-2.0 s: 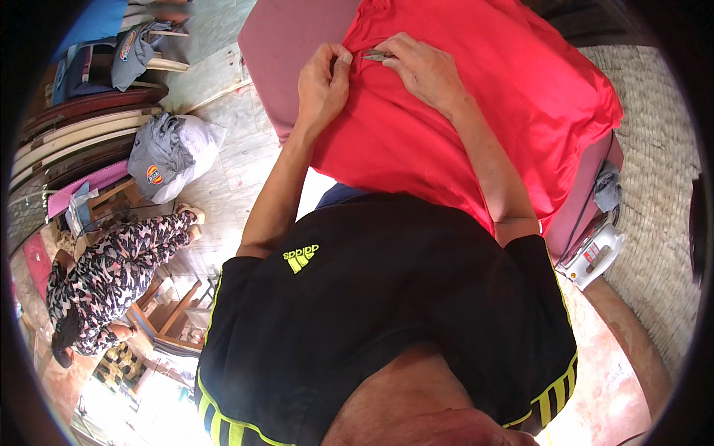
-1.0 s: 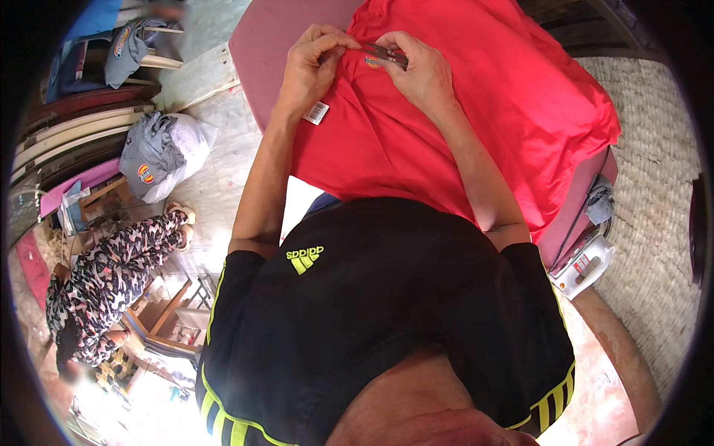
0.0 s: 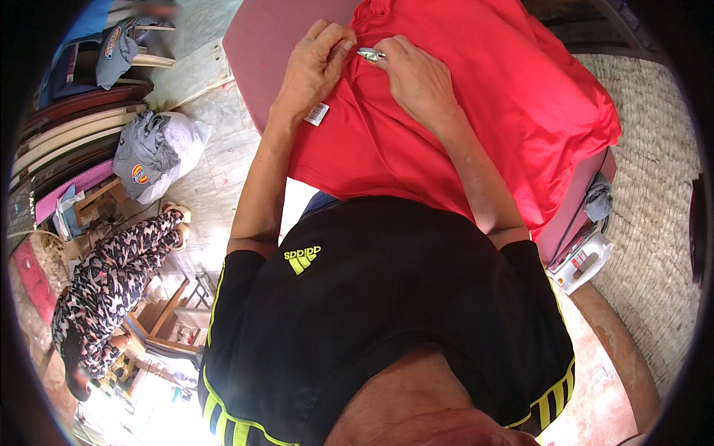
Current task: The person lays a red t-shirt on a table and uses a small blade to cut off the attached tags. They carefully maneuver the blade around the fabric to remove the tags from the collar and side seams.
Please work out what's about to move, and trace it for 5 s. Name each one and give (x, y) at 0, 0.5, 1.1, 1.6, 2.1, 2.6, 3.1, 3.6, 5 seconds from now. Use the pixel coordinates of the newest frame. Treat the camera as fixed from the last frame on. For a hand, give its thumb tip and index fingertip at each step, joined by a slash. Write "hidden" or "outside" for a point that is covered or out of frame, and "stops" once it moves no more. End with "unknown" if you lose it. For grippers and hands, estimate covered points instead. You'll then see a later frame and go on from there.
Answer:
small metal thread snips: (371, 54) (385, 53) (382, 57) (477, 195) (554, 169) (610, 149) (363, 135) (377, 138) (512, 266)
red t-shirt with chest logo: (455, 117) (455, 117) (451, 122) (448, 133) (465, 138) (479, 100) (532, 109) stops
red t-shirt with hem logo: hidden hidden hidden hidden (416, 204) (416, 204) (366, 171) (377, 182) (426, 190)
left hand: (352, 44)/(354, 38) (354, 48)/(355, 43) (317, 41)/(315, 35) (332, 60)/(325, 44) (287, 58)/(290, 47) (288, 36)/(294, 31) (265, 164)/(268, 146) (271, 159)/(275, 148) (451, 234)/(455, 233)
right hand: (380, 61)/(382, 51) (389, 59)/(389, 53) (392, 67)/(396, 57) (476, 207)/(483, 187) (570, 231)/(570, 208) (601, 156)/(603, 146) (367, 139)/(362, 130) (367, 138)/(369, 129) (493, 260)/(502, 246)

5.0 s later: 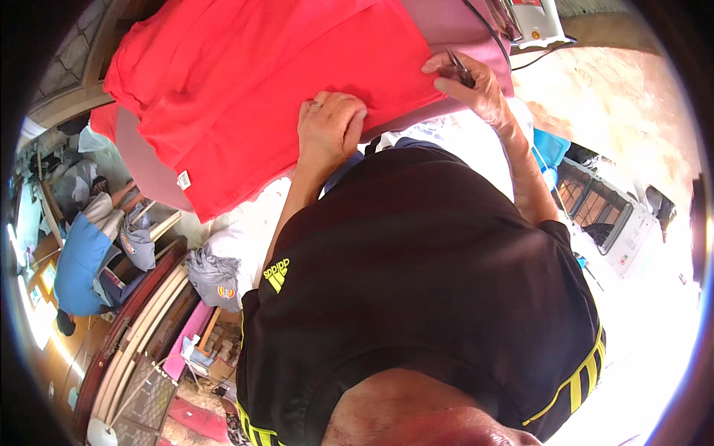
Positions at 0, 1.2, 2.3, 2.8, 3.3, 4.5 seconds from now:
small metal thread snips: (461, 69) (446, 69) (415, 75) (413, 78) (407, 77) (430, 55)
red t-shirt with hem logo: (296, 111) (297, 85) (296, 89) (296, 90) (298, 87) (299, 79)
left hand: (360, 111)/(360, 106) (382, 73)/(391, 50) (382, 73)/(387, 67) (380, 72)/(385, 72) (380, 73)/(387, 72) (389, 72)/(393, 55)
right hand: (433, 85)/(427, 66) (430, 64)/(430, 50) (421, 82)/(419, 68) (419, 85)/(418, 71) (416, 82)/(414, 70) (416, 55)/(425, 46)

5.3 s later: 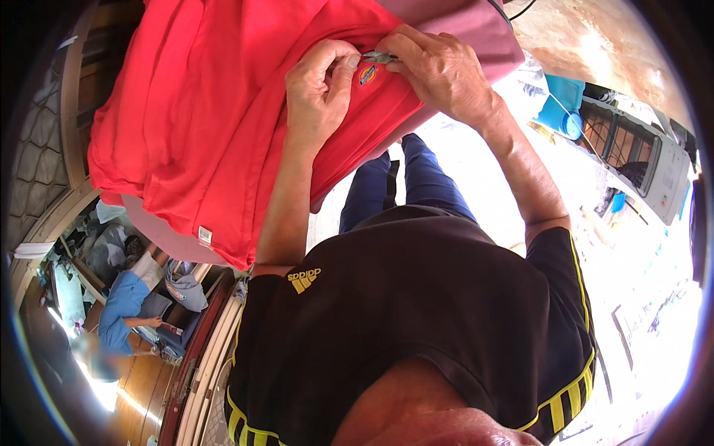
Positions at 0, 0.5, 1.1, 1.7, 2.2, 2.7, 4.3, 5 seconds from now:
small metal thread snips: (379, 57) (434, 34) (445, 0) outside (239, 47) (420, 45) (382, 73) (375, 70)
red t-shirt with hem logo: (273, 117) (273, 134) (283, 160) (208, 151) (199, 164) (199, 164) hidden hidden
red t-shirt with hem logo: hidden hidden hidden (301, 153) (301, 153) (292, 143) (268, 135) (266, 131)
left hand: (353, 56)/(355, 57) (383, 147)/(381, 133) (314, 193)/(268, 189) (148, 226)/(140, 226) (226, 228)/(218, 224) (365, 130)/(358, 116) (322, 76)/(331, 58) (340, 72)/(344, 66)
right hand: (389, 63)/(384, 47) (411, 47)/(413, 22) (436, 5)/outside outside (236, 62)/(232, 56) (397, 63)/(392, 50) (404, 66)/(380, 59) (380, 76)/(382, 60)

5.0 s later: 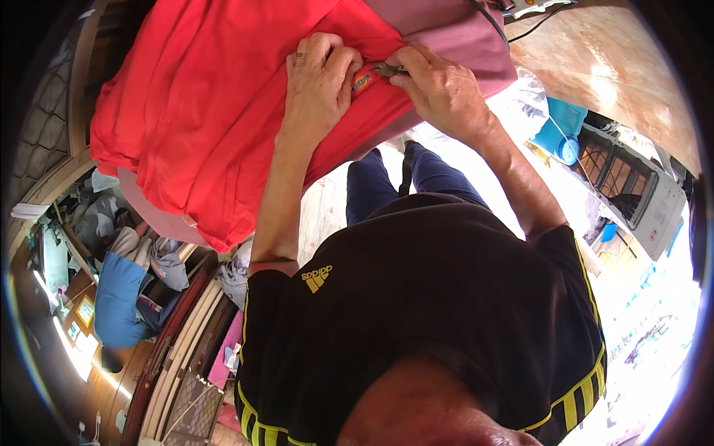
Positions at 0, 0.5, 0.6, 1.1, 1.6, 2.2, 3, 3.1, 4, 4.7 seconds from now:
small metal thread snips: (389, 70) (378, 69) (384, 69) (417, 105) (412, 86) (377, 84) (368, 86) (372, 86) (379, 87) (429, 87)
red t-shirt with hem logo: (268, 117) (268, 123) (268, 128) (269, 132) (274, 128) (270, 134) (267, 133) (266, 137) (271, 143) (272, 146)
left hand: (353, 67)/(357, 62) (347, 66)/(353, 61) (335, 78)/(341, 72) (348, 108)/(353, 95) (359, 92)/(360, 85) (348, 91)/(351, 87) (356, 99)/(357, 97) (358, 100)/(358, 99) (363, 101)/(363, 97) (374, 122)/(351, 89)
right hand: (393, 78)/(398, 61) (384, 75)/(387, 61) (386, 78)/(386, 62) (419, 99)/(409, 91) (407, 99)/(405, 85) (388, 92)/(388, 77) (385, 94)/(377, 81) (387, 95)/(381, 83) (389, 95)/(384, 80) (418, 87)/(408, 73)

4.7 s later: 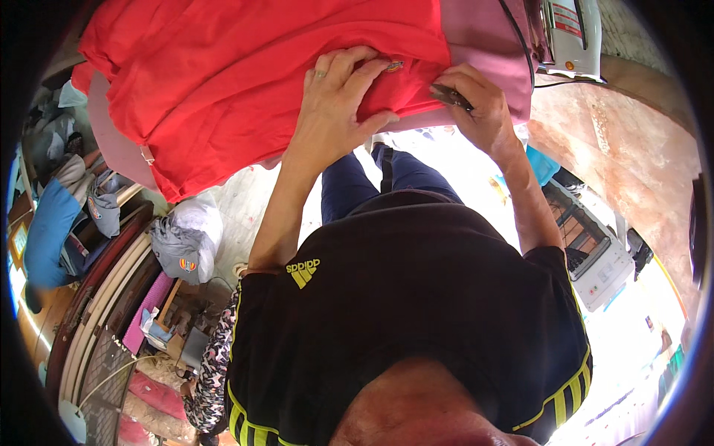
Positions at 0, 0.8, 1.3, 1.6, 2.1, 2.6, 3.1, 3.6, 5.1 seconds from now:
small metal thread snips: (452, 97) outside outside outside (308, 70) (474, 39) (466, 91) (451, 71) (459, 44)
red t-shirt with hem logo: (273, 95) (276, 80) (242, 32) (223, 51) (191, 67) (191, 67) hidden hidden hidden
red t-shirt with hem logo: hidden hidden (304, 95) (304, 95) (308, 95) (301, 84) (284, 90) (275, 79) (262, 70)
left hand: (387, 108)/(382, 68) (243, 161)/(205, 131) (122, 87)/(117, 80) (113, 111)/(114, 103) (184, 187)/(179, 186) (328, 123)/(320, 103) (367, 103)/(369, 96) (367, 85)/(365, 76) (375, 73)/(361, 17)
right hand: (440, 93)/(438, 77) outside outside outside (300, 73)/(289, 65) (447, 41)/(440, 32) (439, 87)/(436, 67) (431, 67)/(434, 51) (444, 42)/(452, 32)

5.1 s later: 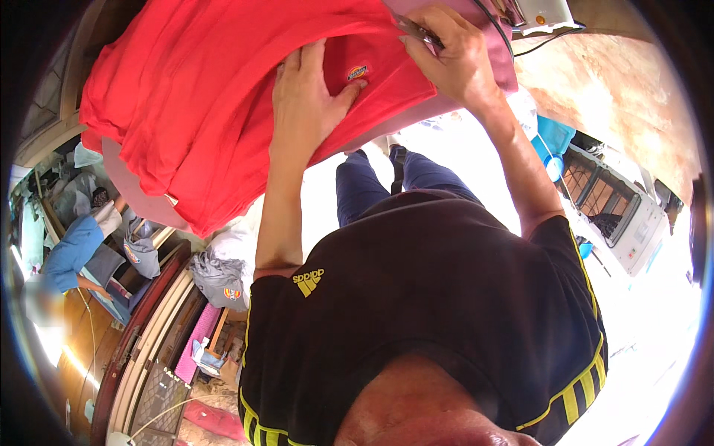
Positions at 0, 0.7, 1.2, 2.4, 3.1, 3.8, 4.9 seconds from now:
small metal thread snips: (422, 32) (407, 50) (386, 60) (416, 67) (408, 63) (381, 66) outside
red t-shirt with hem logo: (262, 100) (264, 104) (263, 108) (270, 111) (266, 113) (267, 115) (311, 96)
left hand: (356, 82)/(326, 34) (375, 60)/(358, 45) (351, 51)/(347, 46) (337, 172)/(334, 171) (366, 72)/(372, 64) (357, 63)/(360, 59) (242, 202)/(216, 189)
right hand: (407, 35)/(410, 23) (400, 57)/(399, 39) (394, 67)/(393, 52) (408, 75)/(398, 57) (403, 74)/(403, 55) (384, 73)/(390, 60) outside

